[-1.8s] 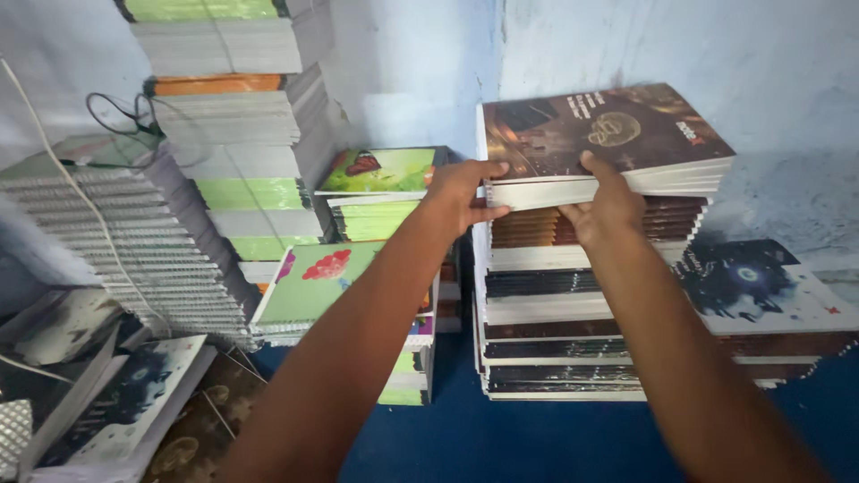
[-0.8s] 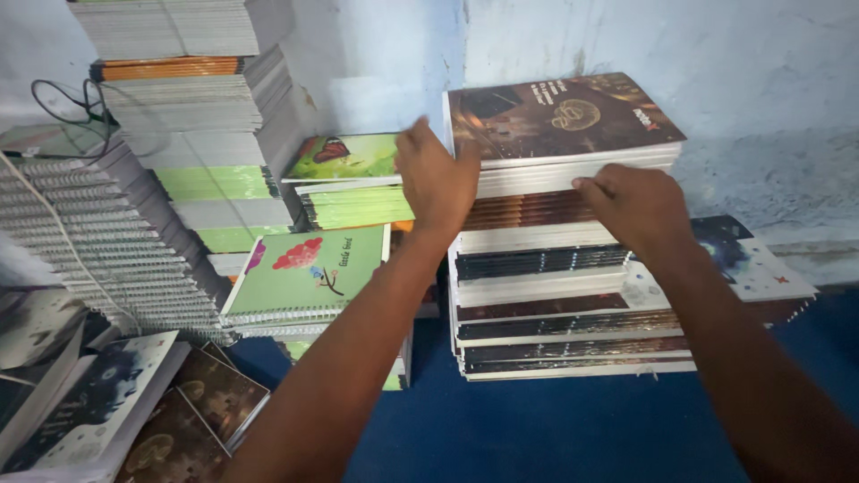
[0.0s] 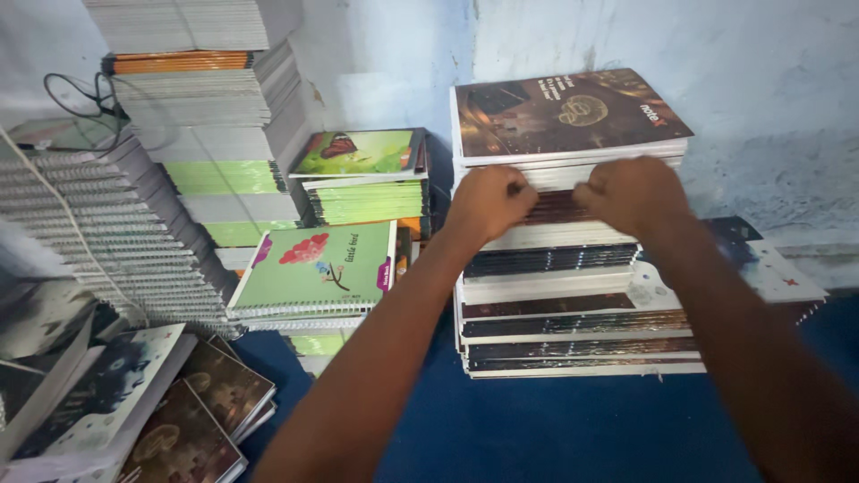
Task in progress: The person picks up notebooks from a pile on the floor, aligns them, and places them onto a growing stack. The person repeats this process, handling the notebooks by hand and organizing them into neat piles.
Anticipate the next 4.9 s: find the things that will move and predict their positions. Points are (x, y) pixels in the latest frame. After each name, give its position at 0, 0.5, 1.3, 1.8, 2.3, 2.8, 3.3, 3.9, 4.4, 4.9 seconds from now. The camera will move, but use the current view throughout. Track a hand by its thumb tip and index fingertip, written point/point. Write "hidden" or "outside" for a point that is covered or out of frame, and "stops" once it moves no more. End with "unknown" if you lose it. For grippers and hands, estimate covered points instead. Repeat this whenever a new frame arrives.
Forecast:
bundle of brown notebooks: (569, 123) (548, 110) stops
brown notebook: (174, 440) (174, 440) (174, 440) (174, 440) (168, 465) (178, 465) (187, 464) (191, 464) (203, 466) (236, 460)
left hand: (535, 192)/(527, 195) (521, 225)/(518, 207) (375, 356)/(373, 330) (259, 424)/(263, 403) (197, 472)/(186, 464) outside outside outside outside outside
right hand: (575, 191)/(596, 195) (567, 219)/(579, 211) (447, 334)/(449, 318) (389, 422)/(392, 399) (379, 452)/(381, 423) (373, 480)/(382, 433) outside/(397, 448) outside/(402, 447) outside/(400, 449) (360, 457)/(371, 430)

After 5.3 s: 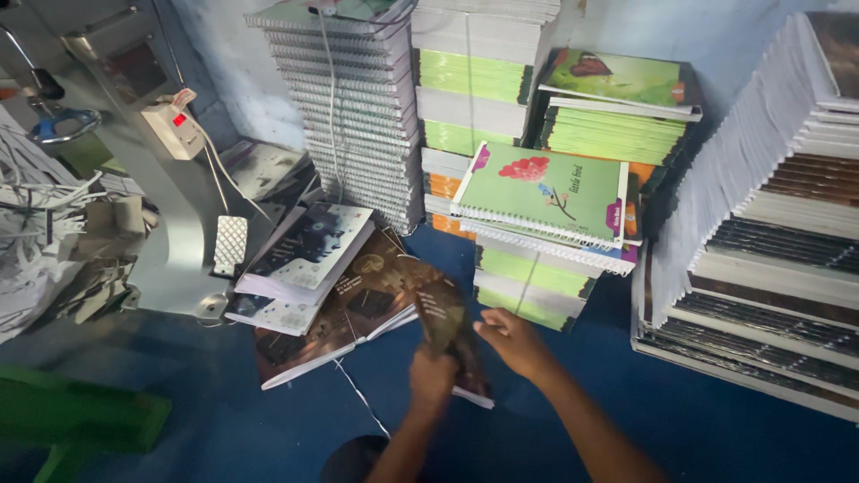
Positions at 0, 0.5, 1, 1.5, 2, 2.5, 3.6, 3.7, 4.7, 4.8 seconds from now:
brown notebook: (446, 329) (467, 309) (483, 324) (482, 321) (482, 322) (483, 326) (483, 328) (483, 328) (481, 310) (486, 309)
brown notebook: (376, 282) (376, 282) (380, 279) (380, 278) (379, 283) (373, 310) (398, 338) (400, 341) (458, 319) (460, 318)
left hand: (449, 359)/(445, 346) (497, 363)/(481, 338) (397, 338)/(382, 298) (411, 343)/(386, 305) (414, 360)/(392, 318) (405, 395)/(387, 347) (394, 377)/(383, 372) (395, 379)/(388, 376) (510, 370)/(474, 337) (514, 379)/(486, 328)
right hand: (476, 326)/(482, 313) (464, 328)/(482, 318) (489, 327)/(501, 320) (499, 333)/(507, 320) (499, 331)/(509, 323) (496, 329)/(506, 319) (499, 327)/(508, 316) (499, 328)/(508, 316) (478, 311)/(490, 322) (474, 316)/(498, 323)

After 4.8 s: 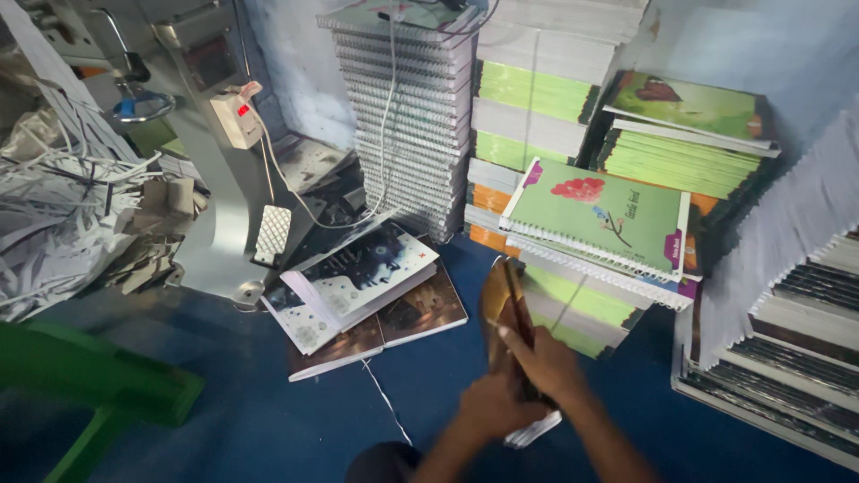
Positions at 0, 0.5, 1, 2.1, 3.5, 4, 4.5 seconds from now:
brown notebook: (503, 335) (514, 357) (513, 355) (511, 353) (514, 321) (520, 326) (521, 325)
blue and white face-cover notebook: (365, 274) (367, 273) (368, 283) (402, 336) (499, 349) (502, 354) (496, 348)
left hand: (549, 405)/(521, 349) (381, 324)/(367, 280) (419, 375)/(389, 334) (377, 357)/(339, 334) (544, 407)/(510, 365) (426, 331)/(421, 311) (348, 316)/(339, 306)
right hand: (508, 334)/(531, 344) (525, 351)/(545, 342) (523, 352)/(543, 344) (519, 347)/(537, 340) (507, 329)/(533, 344) (505, 353)/(539, 343) (510, 354)/(542, 345)

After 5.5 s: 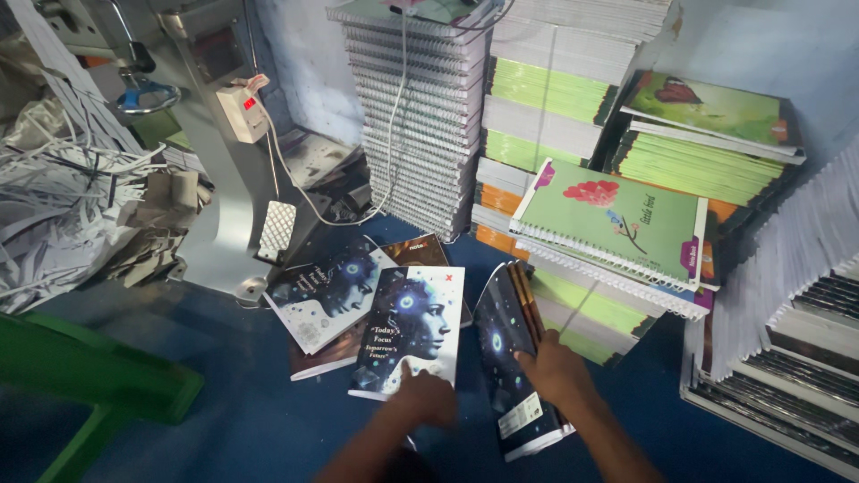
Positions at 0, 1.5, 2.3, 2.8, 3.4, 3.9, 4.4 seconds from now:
blue and white face-cover notebook: (510, 360) (519, 335) (519, 335) (520, 333) stops
blue and white face-cover notebook: (409, 333) (498, 342) (501, 359) stops
blue and white face-cover notebook: (329, 293) (329, 293) (329, 293) (340, 286) (369, 348) (378, 350) (398, 350)
left hand: (451, 416)/(444, 402) (509, 380)/(473, 335) (440, 349)/(444, 327) (379, 352)/(353, 329) (427, 415)/(412, 386) (352, 375)/(330, 363) (381, 369)/(353, 341)

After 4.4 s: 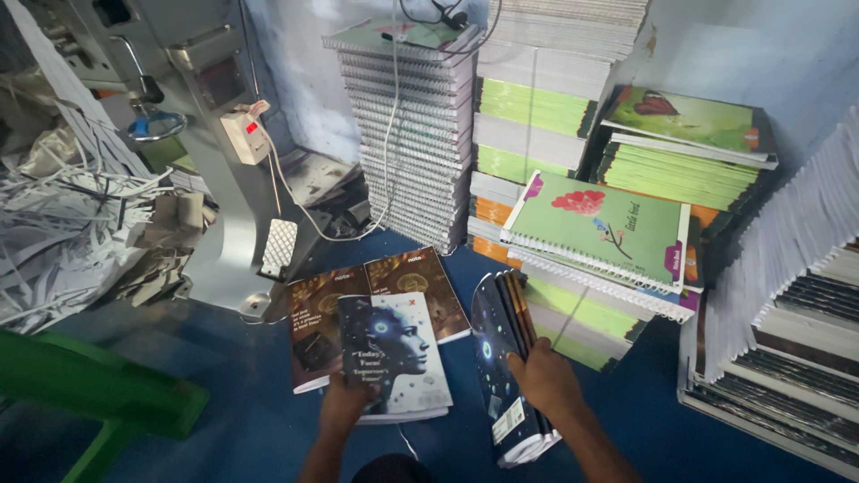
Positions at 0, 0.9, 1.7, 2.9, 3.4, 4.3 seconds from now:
blue and white face-cover notebook: (498, 369) (503, 337) stops
blue and white face-cover notebook: (392, 356) (488, 350) (490, 355) (494, 372) stops
brown notebook: (319, 326) (319, 326) (319, 326) (338, 348) (338, 350) (344, 333)
left hand: (383, 381)/(354, 354) (484, 401)/(459, 364) (487, 407)/(503, 374) (357, 405)/(358, 373) (331, 398)/(300, 389) (330, 365)/(320, 334)

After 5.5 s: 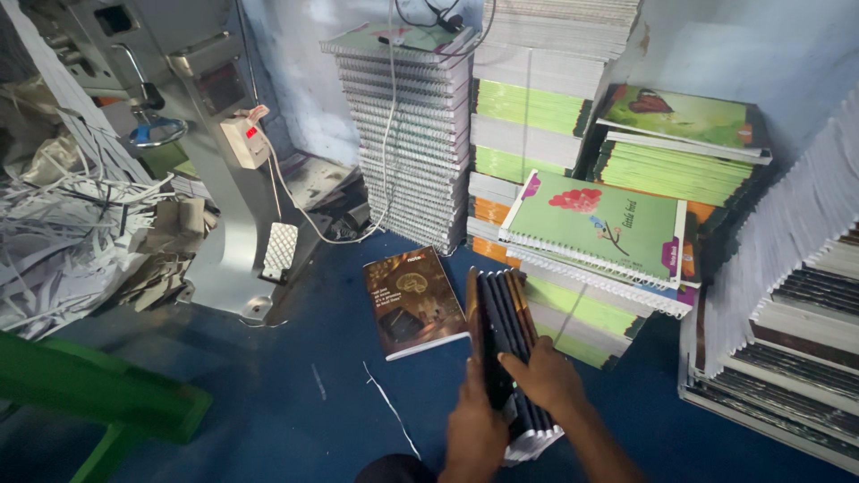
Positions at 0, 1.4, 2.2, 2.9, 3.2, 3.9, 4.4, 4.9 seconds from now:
brown notebook: (532, 330) (535, 330) (535, 331) (532, 331) (530, 329) (528, 330) (525, 345) (507, 348)
brown notebook: (523, 330) (527, 330) (527, 331) (524, 331) (522, 329) (520, 330) (517, 344) (501, 348)
blue and white face-cover notebook: (515, 333) (519, 333) (519, 333) (516, 333) (514, 331) (512, 332) (508, 345) (496, 348)
blue and white face-cover notebook: (506, 335) (512, 334) (511, 334) (508, 334) (506, 332) (502, 333) (500, 346) (490, 347)
brown notebook: (478, 349) (481, 361) (477, 362) (487, 365) (490, 360) (487, 354) stops
brown notebook: (416, 302) (411, 300) (387, 312) (440, 338) (459, 352) (467, 357) (471, 360) (472, 351)
left hand: (499, 413)/(464, 359) (398, 323)/(389, 340) (382, 344)/(373, 344) (442, 377)/(427, 354) (475, 405)/(463, 364) (488, 370)/(467, 321) (537, 326)/(477, 305) (514, 328)/(470, 319)
right hand: (501, 357)/(540, 353) (504, 366)/(546, 358) (503, 364)/(544, 357) (500, 361)/(541, 354) (500, 361)/(540, 355) (490, 358)/(537, 352) (491, 360)/(536, 346) (522, 370)/(512, 354)

